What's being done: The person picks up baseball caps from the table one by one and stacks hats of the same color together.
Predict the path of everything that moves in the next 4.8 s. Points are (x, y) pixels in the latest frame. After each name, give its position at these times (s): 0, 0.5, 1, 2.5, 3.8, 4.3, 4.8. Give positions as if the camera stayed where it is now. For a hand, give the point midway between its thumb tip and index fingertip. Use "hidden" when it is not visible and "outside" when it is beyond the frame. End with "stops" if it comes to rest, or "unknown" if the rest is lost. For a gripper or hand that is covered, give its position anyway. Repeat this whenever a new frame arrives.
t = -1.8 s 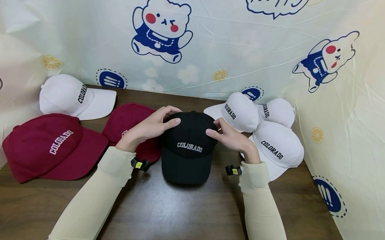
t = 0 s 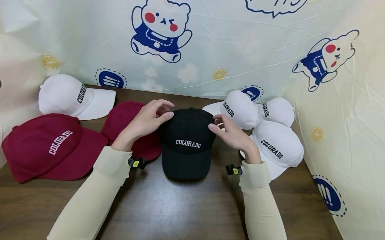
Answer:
white baseball cap: (276, 149) (276, 149) (276, 149) (274, 148) (253, 159) (250, 155) (247, 153)
left hand: (167, 110) (171, 108) (197, 125) (237, 129) (240, 136) (237, 131) (233, 127)
right hand: (207, 121) (250, 115) (293, 129) (291, 134) (268, 138) (264, 134) (260, 132)

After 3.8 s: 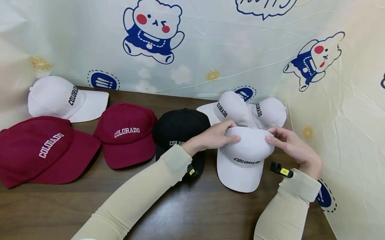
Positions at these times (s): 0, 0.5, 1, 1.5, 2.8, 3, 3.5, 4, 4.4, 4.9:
white baseball cap: (244, 158) (241, 154) (239, 153) (237, 154) (233, 154) stops
left hand: (233, 136) (229, 131) (226, 127) (225, 127) (211, 124) (206, 119) (199, 112) stops
right hand: (260, 138) (256, 134) (252, 132) (250, 132) (251, 113) (250, 106) (244, 105) (235, 113) (236, 107) (242, 96)

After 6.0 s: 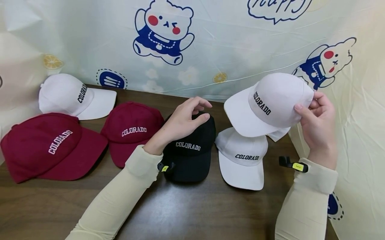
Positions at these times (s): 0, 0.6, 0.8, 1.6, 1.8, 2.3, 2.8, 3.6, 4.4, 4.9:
white baseball cap: (268, 105) (259, 128) (256, 133) (251, 152) (251, 157) (251, 164) (250, 161) (249, 160) (247, 159) (246, 158)
left hand: (204, 111) (211, 112) (214, 113) (234, 120) (235, 124) (234, 136) (237, 135) (236, 132) (234, 133) (233, 140)
right hand: (295, 99) (289, 121) (284, 125) (278, 137) (276, 140) (272, 145) (270, 141) (266, 140) (261, 139) (260, 138)

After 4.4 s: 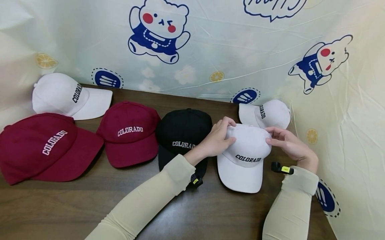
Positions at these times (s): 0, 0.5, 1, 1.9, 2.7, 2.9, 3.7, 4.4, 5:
white baseball cap: (268, 115) (268, 115) (268, 115) (268, 115) (268, 115) (267, 117) (267, 116) (267, 117) (278, 111)
left hand: (230, 132) (230, 139) (233, 138) (234, 130) (237, 123) stops
right hand: (258, 137) (257, 136) (258, 136) (272, 122) (283, 122) (281, 124) (272, 125) (275, 120) (288, 111)

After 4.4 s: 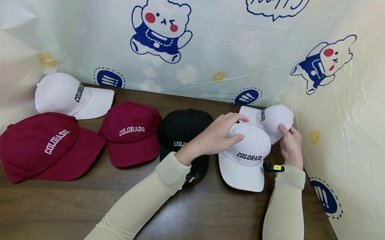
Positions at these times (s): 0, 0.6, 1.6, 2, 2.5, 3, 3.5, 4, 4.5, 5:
white baseball cap: (269, 121) (281, 117) (271, 116) (255, 132) (244, 149) (245, 155) (246, 153) (250, 155) stops
left hand: (240, 129) (239, 126) (225, 108) (226, 109) (229, 110) (229, 124) (232, 124) (236, 123) (238, 126) (235, 129)
right hand: (277, 121) (290, 113) (293, 113) (278, 126) (265, 139) (267, 142) (271, 136) (272, 134) (274, 135) (269, 138)

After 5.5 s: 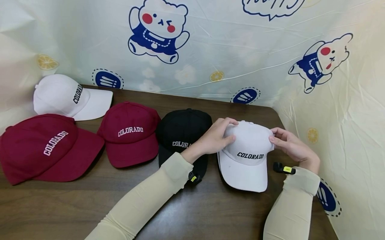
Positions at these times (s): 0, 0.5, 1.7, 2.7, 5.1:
left hand: (231, 131) (232, 134) (231, 128) (148, 79) unknown
right hand: (263, 138) (262, 137) (269, 127) (246, 105) (197, 122)

